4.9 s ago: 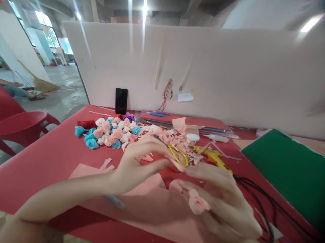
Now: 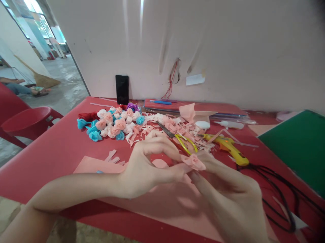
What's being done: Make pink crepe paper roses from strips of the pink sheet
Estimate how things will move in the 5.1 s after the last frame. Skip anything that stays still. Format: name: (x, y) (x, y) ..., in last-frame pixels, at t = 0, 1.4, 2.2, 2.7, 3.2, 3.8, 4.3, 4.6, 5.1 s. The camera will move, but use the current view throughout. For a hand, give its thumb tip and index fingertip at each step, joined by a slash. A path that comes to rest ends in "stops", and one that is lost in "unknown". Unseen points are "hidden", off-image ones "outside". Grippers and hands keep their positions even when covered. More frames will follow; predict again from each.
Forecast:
pink crepe paper rose on a thin stem: (194, 162) (202, 174) (192, 171) (192, 175) (181, 177) (174, 180) (175, 178) (175, 173) (177, 169)
left hand: (199, 168)/(184, 173) (201, 175)/(191, 177) (197, 180)/(190, 176) (192, 186)/(189, 179) (189, 183)/(184, 186) (171, 183)/(179, 186) (178, 187)/(180, 185) (176, 176)/(176, 176) (178, 174)/(176, 170)
right hand: (184, 166)/(183, 175) (190, 173)/(190, 186) (189, 173)/(184, 182) (192, 178)/(188, 187) (194, 183)/(193, 196) (189, 182)/(180, 202) (178, 187)/(176, 204) (183, 178)/(179, 196) (192, 176)/(182, 188)

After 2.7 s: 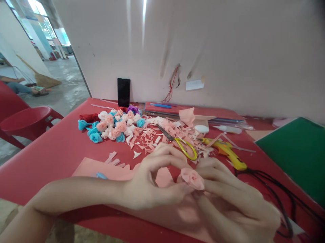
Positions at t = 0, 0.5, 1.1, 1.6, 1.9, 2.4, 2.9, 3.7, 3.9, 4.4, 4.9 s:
pink crepe paper rose on a thin stem: (192, 178) (182, 181) (175, 183) (176, 181) (176, 176) (178, 172) (181, 164) (205, 171) (201, 172) (198, 186) (189, 184)
left hand: (192, 189)/(190, 183) (190, 186)/(185, 189) (172, 187)/(180, 189) (179, 190)/(181, 188) (177, 180)/(178, 180) (179, 177)/(177, 174) (181, 166)/(179, 166) (191, 164)/(191, 174) (187, 160)/(190, 178) (186, 169)/(184, 181) (188, 180)/(192, 185)
right hand: (192, 182)/(189, 190) (194, 187)/(194, 200) (190, 185)/(181, 205) (179, 190)/(177, 207) (184, 181)/(180, 199) (192, 180)/(183, 191) (189, 165)/(182, 179) (195, 169)/(188, 178) (194, 172)/(189, 182) (194, 171)/(181, 176) (204, 173)/(187, 175)

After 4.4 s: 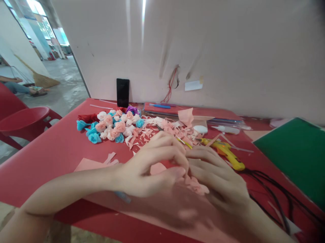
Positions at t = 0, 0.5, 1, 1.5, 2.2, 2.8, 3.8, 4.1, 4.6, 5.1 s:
pink crepe paper rose on a thin stem: (197, 186) (188, 184) (184, 182) (183, 182) (181, 183) (184, 183) (186, 183) (191, 187) (189, 196) (190, 194)
left hand: (185, 169)/(182, 181) (186, 181)/(191, 185) (179, 179)/(185, 184) (178, 179)/(182, 186) (178, 178)/(181, 183) (179, 180)/(179, 183) (188, 181)/(182, 182) (187, 179)/(183, 180) (189, 186)/(181, 189) (188, 190)/(181, 190)
right hand: (193, 172)/(180, 177) (202, 174)/(185, 175) (202, 176)/(185, 173) (202, 178)/(183, 173) (202, 176)/(183, 169) (202, 177)/(182, 171) (194, 171)/(181, 175) (196, 173)/(180, 177) (185, 181)/(184, 200) (185, 183)/(186, 204)

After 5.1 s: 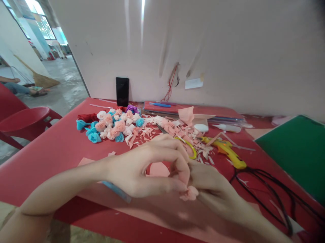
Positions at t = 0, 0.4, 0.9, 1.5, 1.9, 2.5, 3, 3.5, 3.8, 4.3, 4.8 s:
pink crepe paper rose on a thin stem: (190, 194) (189, 196) (199, 186) (198, 179) (208, 177) (207, 182) (202, 181) (206, 159) (201, 160) (190, 158) (186, 161)
left hand: (188, 189)/(181, 189) (189, 185)/(177, 190) (187, 175)/(180, 183) (194, 175)/(185, 181) (192, 168)/(185, 177) (192, 180)/(191, 189) (198, 179)/(190, 186) (190, 163)/(185, 167) (188, 155)/(187, 160) (191, 166)/(185, 159) (191, 166)/(192, 175)
right hand: (185, 183)/(186, 204) (186, 183)/(180, 198) (192, 184)/(190, 194) (191, 177)/(194, 191) (199, 173)/(192, 185) (194, 173)/(180, 174) (190, 172)/(179, 169) (190, 158)/(182, 171) (187, 164)/(171, 169) (187, 163)/(191, 188) (186, 167)/(180, 190)

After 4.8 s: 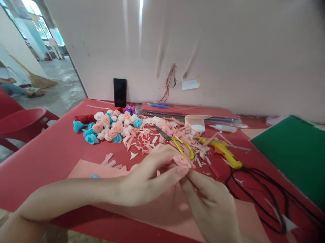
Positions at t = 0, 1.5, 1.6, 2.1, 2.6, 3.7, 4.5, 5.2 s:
pink crepe paper rose on a thin stem: (182, 162) (196, 173) (198, 172) (187, 163) (178, 155) (190, 182) (188, 162) (206, 164)
left hand: (187, 166)/(188, 175) (189, 179)/(197, 170) (188, 175)/(200, 169) (190, 168)/(193, 177) (180, 159)/(178, 163) (188, 179)/(194, 182) (178, 158)/(181, 164) (185, 182)/(184, 182)
right hand: (182, 168)/(177, 191) (192, 175)/(174, 178) (191, 174)/(174, 179) (184, 169)/(171, 192) (173, 163)/(164, 178) (186, 173)/(170, 181) (185, 161)/(186, 177) (205, 156)/(191, 163)

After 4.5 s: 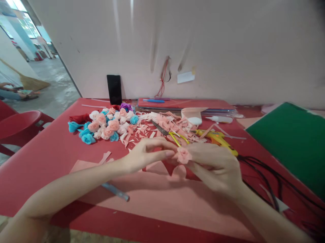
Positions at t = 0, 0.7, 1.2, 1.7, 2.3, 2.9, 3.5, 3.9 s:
pink crepe paper rose on a thin stem: (183, 155) (200, 156) (202, 150) (213, 144) (208, 142) (210, 143) (203, 159) (214, 163)
pink crepe paper petal: (179, 171) (179, 172) (178, 172) (180, 170) (179, 169) (180, 165) (183, 143) (191, 142)
left hand: (173, 152)/(177, 158) (183, 175)/(182, 175) (177, 171)/(184, 170) (176, 163)/(178, 166) (178, 165)/(177, 167) (178, 160)/(178, 161) (185, 142)/(188, 138) (188, 143)/(194, 145)
right hand: (180, 155)/(181, 170) (199, 148)/(185, 156) (198, 144)/(185, 149) (207, 141)/(211, 162) (202, 140)/(215, 165) (203, 140)/(206, 161) (196, 152)/(185, 158) (201, 154)/(188, 161)

